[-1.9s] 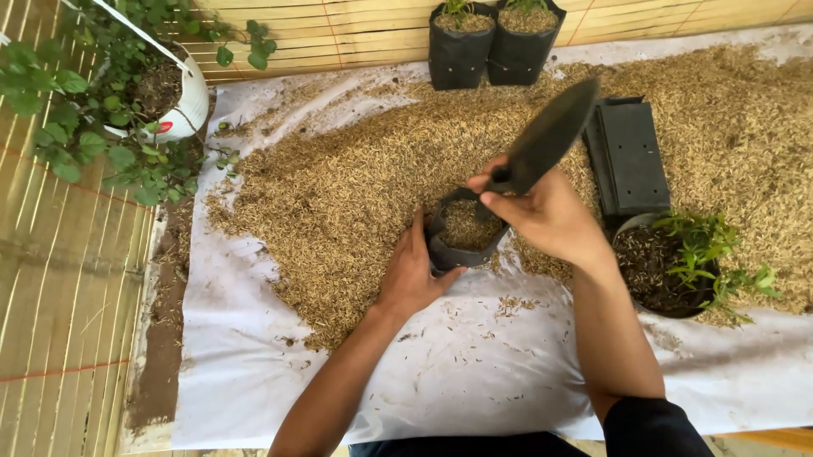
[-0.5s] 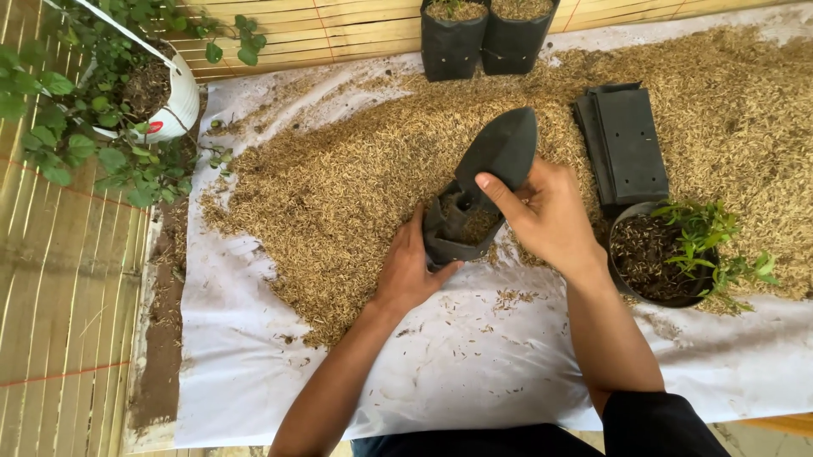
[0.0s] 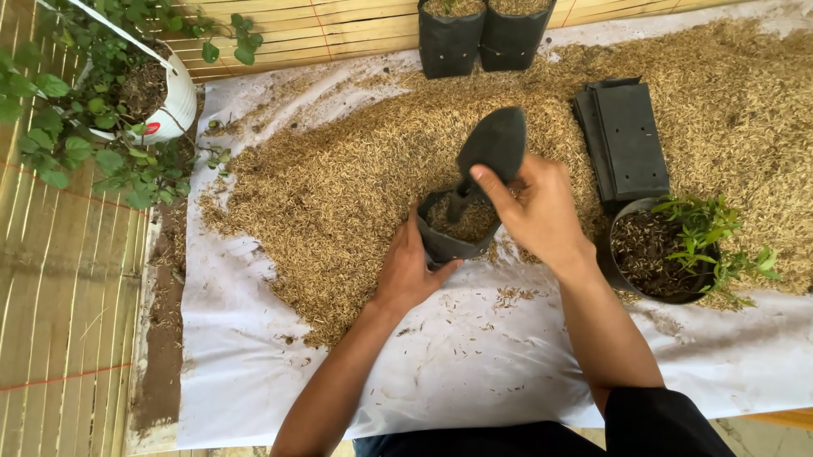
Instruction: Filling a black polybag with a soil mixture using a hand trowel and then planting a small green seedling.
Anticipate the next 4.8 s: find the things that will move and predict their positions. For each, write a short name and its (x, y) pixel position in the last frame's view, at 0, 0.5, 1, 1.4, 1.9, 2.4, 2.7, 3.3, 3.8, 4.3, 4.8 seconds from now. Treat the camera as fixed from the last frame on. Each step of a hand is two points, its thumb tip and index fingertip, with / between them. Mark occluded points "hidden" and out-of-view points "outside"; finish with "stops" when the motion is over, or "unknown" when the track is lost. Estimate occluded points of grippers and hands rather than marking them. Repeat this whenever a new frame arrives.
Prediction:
black hand trowel: (488, 159) (463, 166) (511, 149) (495, 164) (489, 158) (472, 166) (471, 166) (509, 174) (515, 166) (489, 171) (499, 165)
right hand: (481, 171)/(473, 168) (453, 177)/(454, 183) (498, 159)/(497, 171) (488, 171)/(487, 194) (479, 163)/(490, 196) (457, 177)/(470, 201) (459, 171)/(464, 192) (501, 191)/(531, 219) (500, 176)/(517, 212) (471, 187)/(497, 217) (482, 168)/(501, 211)

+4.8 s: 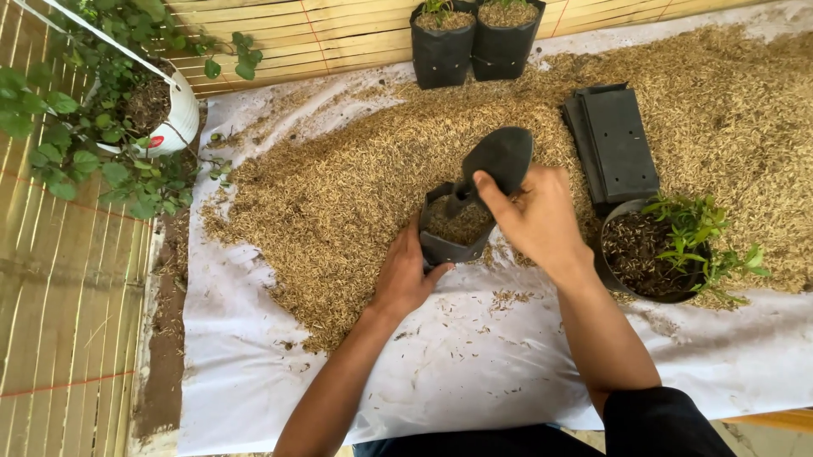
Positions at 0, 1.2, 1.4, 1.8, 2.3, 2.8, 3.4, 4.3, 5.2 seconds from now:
black hand trowel: (492, 169) (520, 171) (504, 180) (479, 180) (494, 166) (490, 164) (489, 165) (488, 164) (476, 167)
right hand: (475, 172)/(495, 214) (502, 177)/(530, 209) (489, 194)/(509, 220) (461, 191)/(478, 221) (480, 172)/(497, 210) (477, 166)/(495, 208) (472, 168)/(487, 207) (474, 166)/(496, 207) (458, 170)/(495, 210)

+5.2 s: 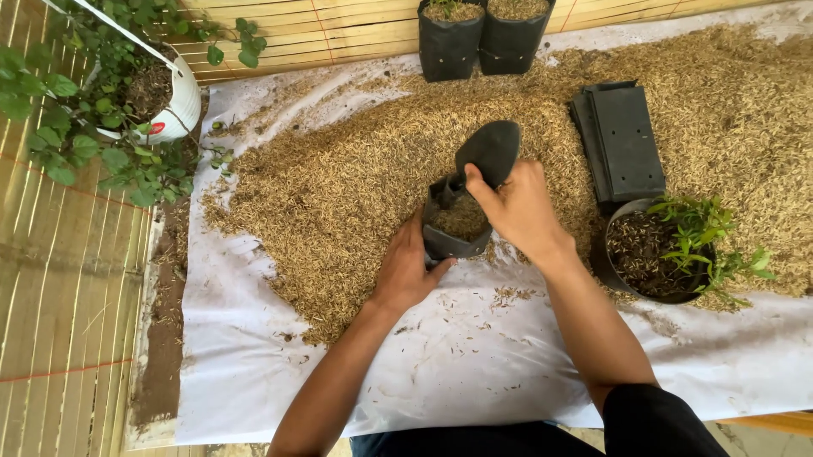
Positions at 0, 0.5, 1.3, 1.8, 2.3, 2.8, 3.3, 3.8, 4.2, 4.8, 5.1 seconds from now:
black hand trowel: (483, 161) (524, 169) (512, 163) (569, 151) (532, 231) (544, 202) (568, 231) (516, 206) (533, 202) (464, 135) (493, 161)
right hand: (464, 165)/(501, 205) (497, 169)/(530, 217) (493, 164)/(504, 200) (556, 202)/(579, 161) (550, 265)/(537, 237) (569, 245)/(556, 206) (595, 268)/(586, 235) (517, 234)/(512, 209) (567, 238)/(549, 202) (468, 196)/(453, 173) (457, 202)/(455, 179)

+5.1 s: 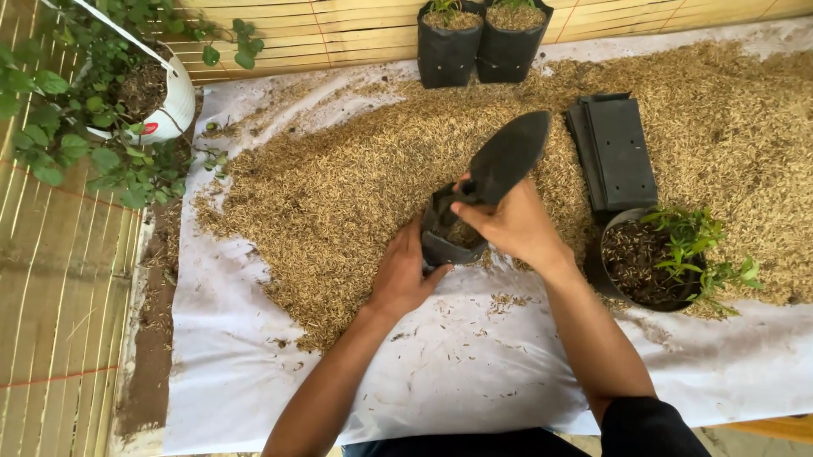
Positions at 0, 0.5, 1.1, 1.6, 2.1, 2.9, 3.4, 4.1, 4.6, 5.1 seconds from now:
black hand trowel: (497, 168) (506, 168) (487, 170) (507, 171) (539, 189) (483, 203) (523, 199) (549, 245) (516, 200) (527, 193)
right hand: (460, 207)/(458, 185) (468, 204)/(469, 191) (454, 209)/(451, 191) (472, 198)/(473, 185) (492, 211)/(496, 193) (456, 225)/(450, 215) (480, 218)/(488, 198) (558, 283)/(577, 281) (518, 230)/(530, 221) (562, 241)/(579, 217)

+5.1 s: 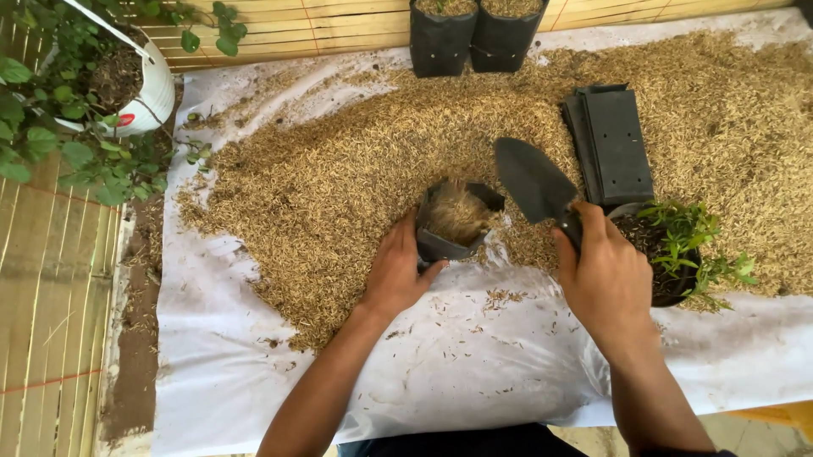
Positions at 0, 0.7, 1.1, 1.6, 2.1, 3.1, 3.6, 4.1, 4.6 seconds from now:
black hand trowel: (544, 190) (528, 198) (539, 191) (523, 224) (536, 236) stops
small green seedling: hidden hidden hidden hidden hidden (690, 218) (513, 212) (480, 167) (492, 168)
left hand: (445, 264)/(415, 208) (445, 265)/(415, 209) (449, 265)/(407, 199) (498, 272)/(481, 222) (498, 268)/(466, 225) (488, 262)/(455, 230) (480, 244)/(490, 226) (451, 212)/(455, 197) (465, 212)/(458, 191)
right hand: (561, 235)/(578, 211) (536, 223)/(549, 214) (559, 228)/(574, 211) (534, 249)/(542, 237) (650, 290)/(649, 283) (659, 227)/(670, 215) (499, 225)/(484, 216) (458, 205)/(475, 191) (471, 185)/(474, 185)

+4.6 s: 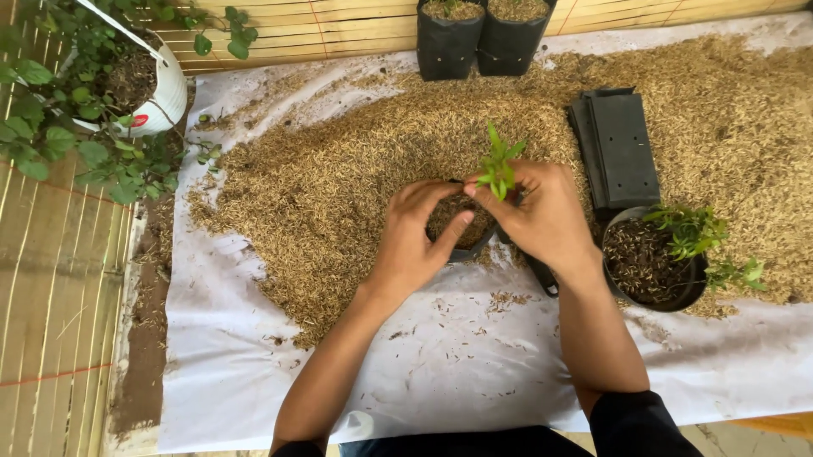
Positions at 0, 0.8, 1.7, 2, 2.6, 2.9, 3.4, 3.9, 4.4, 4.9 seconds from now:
black hand trowel: (540, 269) (540, 269) (540, 269) (540, 269) (540, 269) (540, 269) (540, 269) (519, 204) (509, 188) (499, 179)
small green seedling: (497, 169) (474, 185) (466, 198) (465, 205) (467, 206) (463, 201) (459, 207) stops
left hand: (470, 212)/(463, 192) (465, 263)/(446, 231) (447, 229)/(447, 215) (452, 226)/(448, 213) (446, 221)/(450, 217) (444, 216)/(448, 212) (442, 231)/(438, 225) (457, 245)/(432, 210) (454, 227)/(460, 208) (444, 229)/(451, 214)
right hand: (476, 186)/(479, 186) (465, 201)/(469, 202) (461, 212)/(462, 208) (465, 219)/(469, 209) (478, 223)/(482, 219) (479, 213)/(474, 211) (519, 214)/(522, 209) (533, 231)/(540, 215) (521, 205)/(526, 188) (511, 198)/(511, 186)

